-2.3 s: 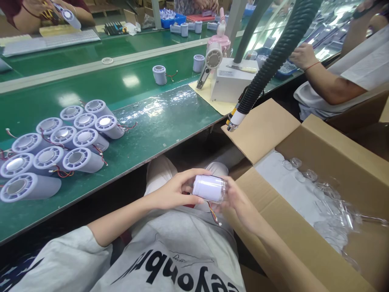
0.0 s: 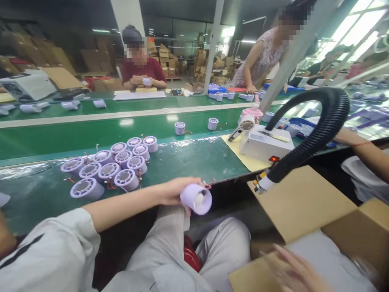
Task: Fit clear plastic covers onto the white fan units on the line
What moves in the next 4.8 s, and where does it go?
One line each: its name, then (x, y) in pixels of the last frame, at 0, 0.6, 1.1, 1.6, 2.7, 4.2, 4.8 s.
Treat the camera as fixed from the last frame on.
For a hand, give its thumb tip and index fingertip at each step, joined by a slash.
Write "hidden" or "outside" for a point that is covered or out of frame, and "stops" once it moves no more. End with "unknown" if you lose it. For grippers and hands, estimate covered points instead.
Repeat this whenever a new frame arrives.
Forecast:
white fan unit: (196, 198) (216, 246) (213, 264) (230, 253) (232, 260) (257, 271) (238, 241)
clear plastic cover: hidden (240, 242) (236, 251) (235, 256) (242, 267) hidden hidden
left hand: (200, 179)/(204, 190) (223, 205)/(223, 243) (227, 250)/(223, 261) (228, 282)/(239, 243) (224, 285)/(240, 242) (249, 247)/(249, 253) (230, 222)/(230, 229)

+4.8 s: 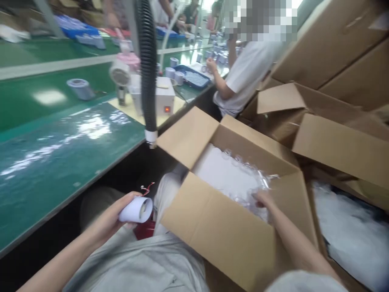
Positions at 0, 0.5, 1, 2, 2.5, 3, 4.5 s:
white fan unit: (136, 210) (143, 209) (166, 237) (137, 214) (129, 230) (131, 233) (155, 160)
clear plastic cover: (260, 197) (273, 186) (186, 227) (147, 212) (140, 227) (143, 231) (159, 161)
left hand: (139, 194)/(145, 197) (147, 193)/(153, 199) (180, 227)/(179, 228) (138, 230)/(145, 196) (126, 262)/(140, 205) (127, 265)/(138, 214) (150, 172)/(155, 144)
right hand: (247, 179)/(248, 181) (284, 181)/(273, 197) (181, 244)/(178, 225) (148, 230)/(143, 209) (144, 245)/(138, 216) (145, 239)/(148, 212) (167, 152)/(153, 159)

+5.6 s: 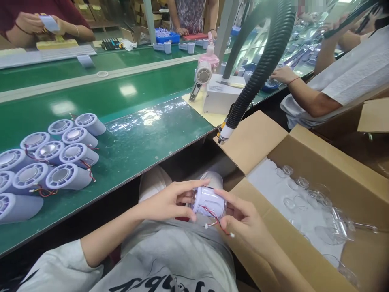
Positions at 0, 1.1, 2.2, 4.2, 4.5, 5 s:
white fan unit: (209, 202) (217, 154) (220, 150) (122, 92) stops
clear plastic cover: (215, 204) (222, 155) (224, 151) (123, 94) stops
white fan unit: (91, 124) (91, 124) (91, 124) (91, 124) (90, 125) (176, 171)
left hand: (201, 224)/(213, 182) (210, 165)/(218, 143) (216, 158)/(220, 139) (102, 107)/(88, 107) (108, 128)/(92, 121) (172, 150)/(186, 168)
right hand: (217, 217)/(213, 190) (222, 164)/(224, 149) (222, 158)/(226, 145) unknown

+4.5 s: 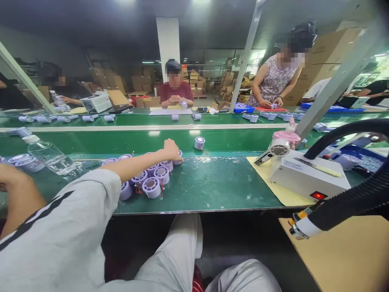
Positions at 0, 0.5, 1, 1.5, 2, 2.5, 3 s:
white fan unit: (177, 157) (235, 236) (247, 276) (258, 290) (261, 289) outside outside
left hand: (185, 162)/(178, 153) (235, 210)/(242, 238) (262, 265)/(257, 276) outside/(270, 288) outside/(265, 268) outside/(276, 282) outside/(276, 289)

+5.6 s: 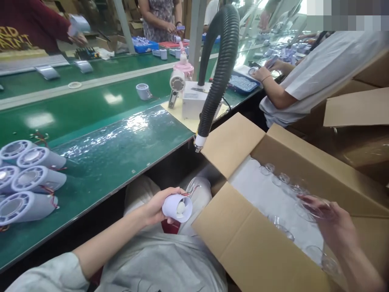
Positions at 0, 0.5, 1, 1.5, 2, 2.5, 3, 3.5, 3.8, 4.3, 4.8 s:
white fan unit: (177, 208) (175, 208) (182, 209) (179, 210) (180, 214) (180, 217) (178, 223) (176, 225) (178, 226) (178, 228) (179, 220)
clear plastic cover: (311, 208) (194, 195) (190, 209) (189, 212) (189, 215) (188, 218) (188, 224) (187, 228) (188, 227) (187, 230) (187, 221)
left hand: (182, 187)/(187, 196) (182, 204)/(185, 201) (179, 230)/(190, 196) (173, 236)/(184, 192) (171, 244)/(185, 198) (169, 244)/(183, 200) (166, 254)/(182, 203) (165, 258)/(182, 204) (165, 260)/(182, 208) (164, 263)/(180, 212) (170, 246)/(179, 205)
right hand: (326, 198)/(306, 207) (191, 209)/(187, 206) (192, 199)/(198, 215) (186, 228)/(184, 205) (187, 226)/(187, 204) (189, 215)/(187, 207) (187, 235)/(187, 210) (185, 248)/(185, 219) (186, 235)/(188, 213) (192, 214)/(186, 227) (198, 208)/(180, 221)

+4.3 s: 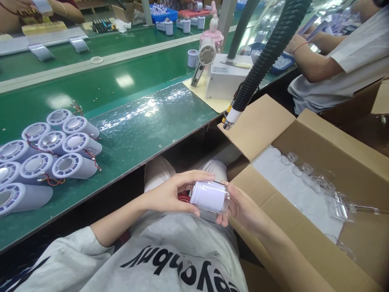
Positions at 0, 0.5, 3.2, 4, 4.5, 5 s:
white fan unit: (208, 195) (206, 190) (127, 73) stops
clear plastic cover: (216, 197) (214, 191) (128, 75) stops
white fan unit: (81, 127) (81, 127) (144, 140) (206, 177) (206, 179) (208, 182)
clear plastic cover: hidden hidden (231, 170) (214, 178) (215, 181) (217, 184)
left hand: (199, 220)/(216, 179) (206, 206)/(210, 175) (146, 129)/(154, 135) (207, 195)/(214, 166) (205, 196)/(213, 164) (204, 203)/(216, 167)
right hand: (227, 182)/(215, 195) (230, 178)/(207, 191) (226, 179)/(218, 162) (222, 168)/(225, 182) (216, 193)/(214, 174) (220, 194)/(217, 174)

